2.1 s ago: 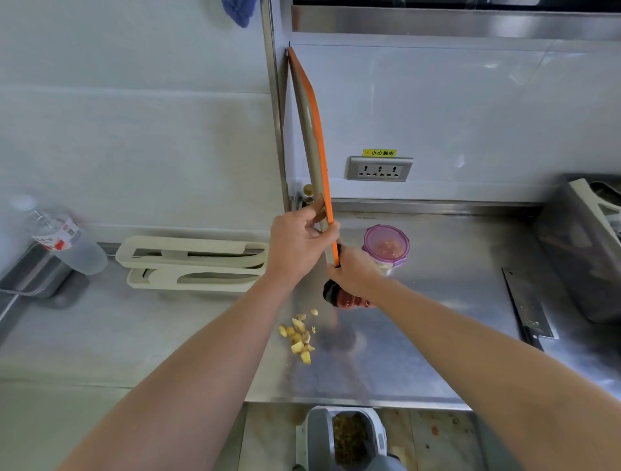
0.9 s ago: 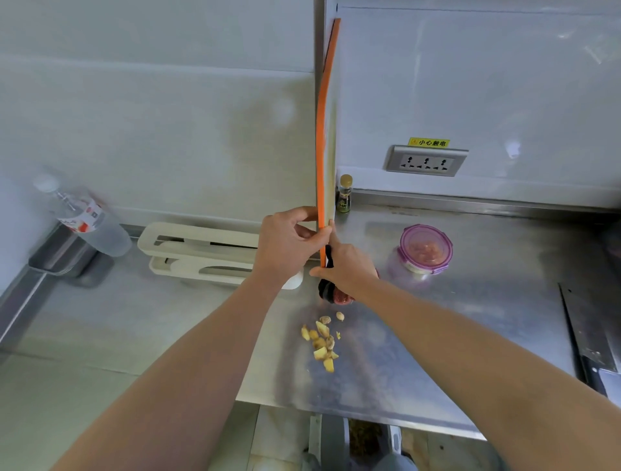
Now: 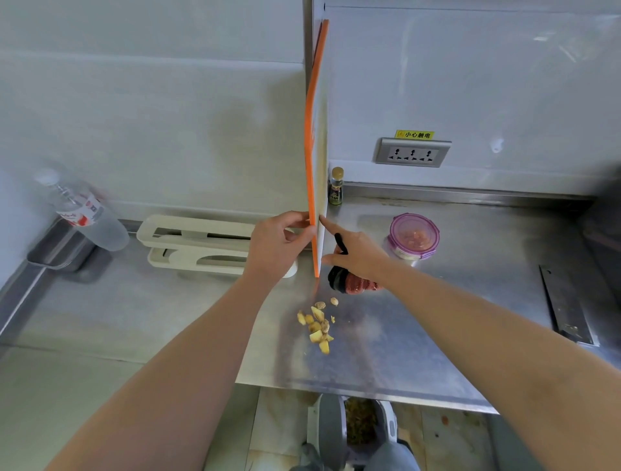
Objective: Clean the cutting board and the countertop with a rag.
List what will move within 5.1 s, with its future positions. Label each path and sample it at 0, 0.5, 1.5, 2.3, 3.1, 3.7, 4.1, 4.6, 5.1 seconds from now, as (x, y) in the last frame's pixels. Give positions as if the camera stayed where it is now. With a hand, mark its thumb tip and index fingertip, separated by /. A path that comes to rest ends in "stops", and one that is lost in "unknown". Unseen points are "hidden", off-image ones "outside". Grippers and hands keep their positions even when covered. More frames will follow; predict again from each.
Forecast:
orange-edged cutting board: (316, 151) (314, 184) stops
red rag with black trim: (349, 280) (388, 321) (484, 287) (484, 272) (438, 267) (383, 289) (455, 293) (416, 314) (346, 317)
round food container with purple lid: (413, 238) (413, 238) (413, 238) (420, 236) (419, 222) stops
left hand: (312, 227)/(316, 217) (315, 302)/(323, 307) (397, 282)/(396, 277) (411, 245)/(397, 247) (346, 279)/(349, 271) (339, 289)/(337, 280) (337, 301)/(335, 291) (313, 322)/(302, 304) (356, 314)/(347, 300)
right hand: (322, 257)/(323, 214) (381, 281)/(381, 299) (479, 304)/(488, 280) (489, 293)/(487, 268) (452, 284)/(440, 262) (401, 301)/(379, 287) (458, 313)/(462, 290) (423, 336)/(419, 309) (362, 336)/(345, 318)

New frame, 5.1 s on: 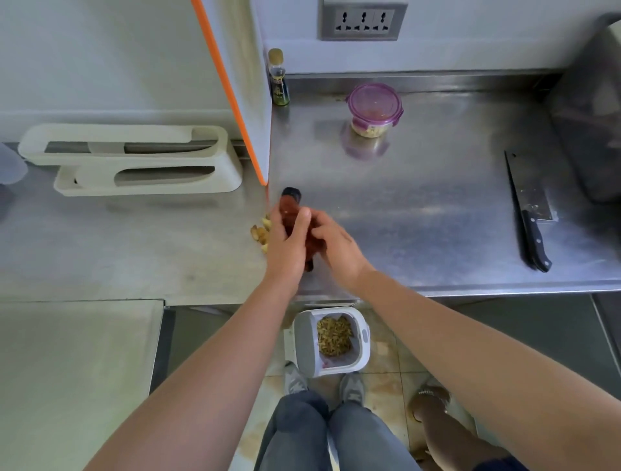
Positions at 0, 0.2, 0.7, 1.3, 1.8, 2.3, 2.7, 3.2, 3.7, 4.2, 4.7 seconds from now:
red rag with black trim: (293, 216) (247, 220) (295, 215) (320, 212) (269, 241) (274, 244) (319, 236) (396, 182) (343, 216) (349, 261) (367, 244)
pile of yellow ginger scraps: (262, 234) (262, 234) (307, 242) (333, 248) (347, 255) (347, 255) (347, 255) (347, 255) (349, 259) (359, 285) (353, 330)
left hand: (304, 210)/(295, 199) (246, 218)/(234, 209) (291, 222)/(291, 205) (312, 216)/(313, 198) (257, 250)/(251, 235) (257, 246)/(258, 230) (305, 235)/(307, 227) (294, 227)/(288, 216) (293, 248)/(283, 221) (295, 259)/(281, 232) (300, 262)/(281, 234)
right hand: (312, 232)/(292, 216) (333, 226)/(313, 208) (391, 226)/(390, 209) (402, 221)/(391, 213) (405, 221)/(391, 213) (416, 217)/(403, 210) (399, 215)/(393, 202) (397, 195)/(407, 165) (365, 225)/(335, 209) (371, 260)/(338, 255) (389, 240)/(361, 231)

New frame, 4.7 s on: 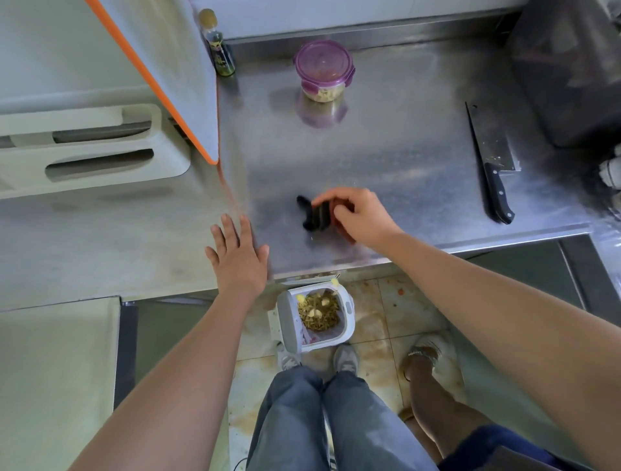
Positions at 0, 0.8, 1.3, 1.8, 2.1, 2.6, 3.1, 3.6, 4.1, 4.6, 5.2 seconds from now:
red rag with black trim: (325, 215) (362, 210) (418, 188) (396, 175) (323, 255) (332, 269) (350, 318) (387, 201) (336, 281) (335, 261) (407, 190)
left hand: (261, 241)/(239, 214) (261, 241)/(239, 212) (287, 230)/(267, 204) (281, 230)/(267, 205) (272, 237)/(267, 215) (269, 262)/(262, 235) (268, 263)/(264, 239) (266, 258)/(262, 242) (267, 254)/(264, 244) (266, 256)/(266, 246) (285, 248)/(285, 233)
right hand: (347, 208)/(317, 201) (380, 219)/(356, 203) (430, 201)/(421, 182) (404, 190)/(400, 165) (341, 249)/(314, 248) (346, 272)/(326, 269) (346, 309)/(337, 305) (408, 207)/(421, 163) (343, 274)/(323, 277) (348, 255)/(325, 252) (418, 203)/(404, 177)

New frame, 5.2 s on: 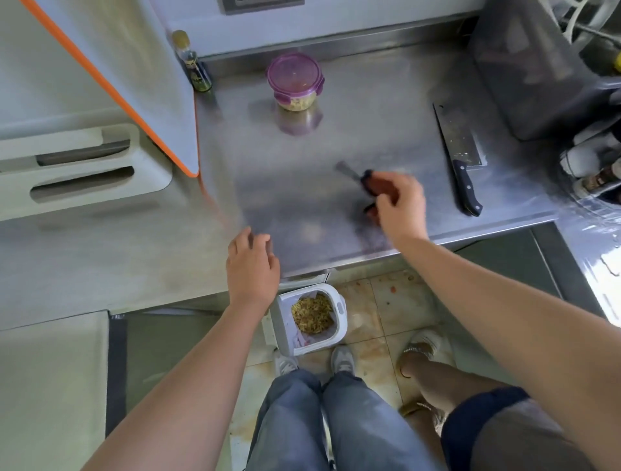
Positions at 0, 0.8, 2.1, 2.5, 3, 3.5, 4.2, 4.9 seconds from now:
red rag with black trim: (377, 190) (422, 161) (349, 215) (349, 216) (368, 221) (352, 229) (437, 234) (308, 199)
left hand: (266, 253)/(266, 239) (289, 223)/(286, 208) (282, 215)/(280, 193) (272, 238)/(272, 215) (269, 254)/(269, 236) (261, 258)/(262, 242) (294, 249)/(292, 232) (251, 227)/(261, 230)
right hand: (388, 202)/(373, 179) (426, 170)/(435, 147) (366, 194)/(345, 194) (360, 226)/(348, 206) (386, 230)/(375, 207) (371, 232)/(357, 214) (434, 223)/(443, 241) (306, 219)/(312, 205)

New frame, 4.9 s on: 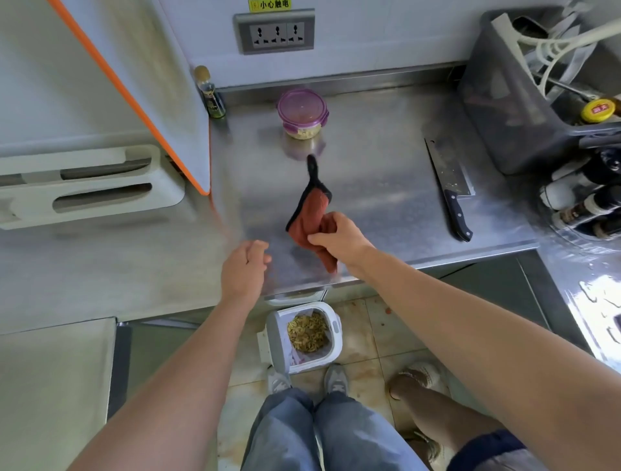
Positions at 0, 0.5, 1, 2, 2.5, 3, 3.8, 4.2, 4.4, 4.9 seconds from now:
red rag with black trim: (311, 219) (311, 240) (300, 246) (311, 265) (317, 240) (323, 220) (345, 175) (346, 144) (341, 155) (297, 272)
left hand: (258, 243)/(267, 247) (267, 246)/(273, 243) (301, 225)/(306, 232) (306, 251)/(308, 249) (305, 241)/(308, 226) (307, 198)/(316, 211) (302, 197)/(308, 195) (299, 187)/(304, 185) (296, 191)/(302, 190) (247, 235)/(256, 232)
right hand: (310, 238)/(316, 226) (324, 235)/(328, 227) (317, 239)/(296, 232) (310, 255)/(304, 249) (323, 238)/(321, 234) (344, 229)/(331, 219) (346, 181)/(344, 171) (345, 158)/(344, 152) (339, 167)/(341, 167) (318, 274)/(289, 268)

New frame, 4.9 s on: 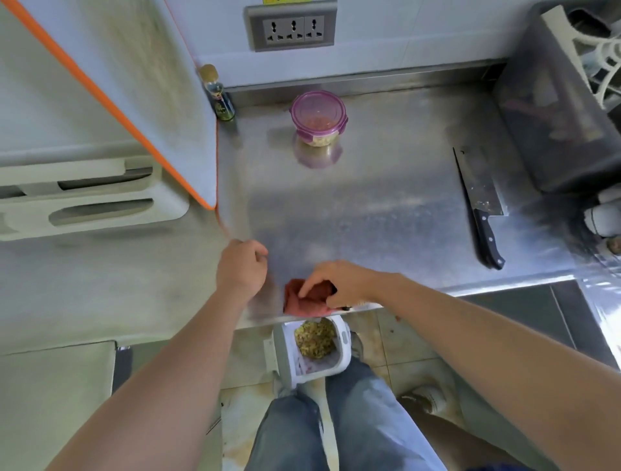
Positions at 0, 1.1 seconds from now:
red rag with black trim: (309, 298) (362, 247)
left hand: (255, 254)/(265, 250) (277, 258)/(289, 254)
right hand: (331, 300)/(300, 293) (379, 262)/(360, 242)

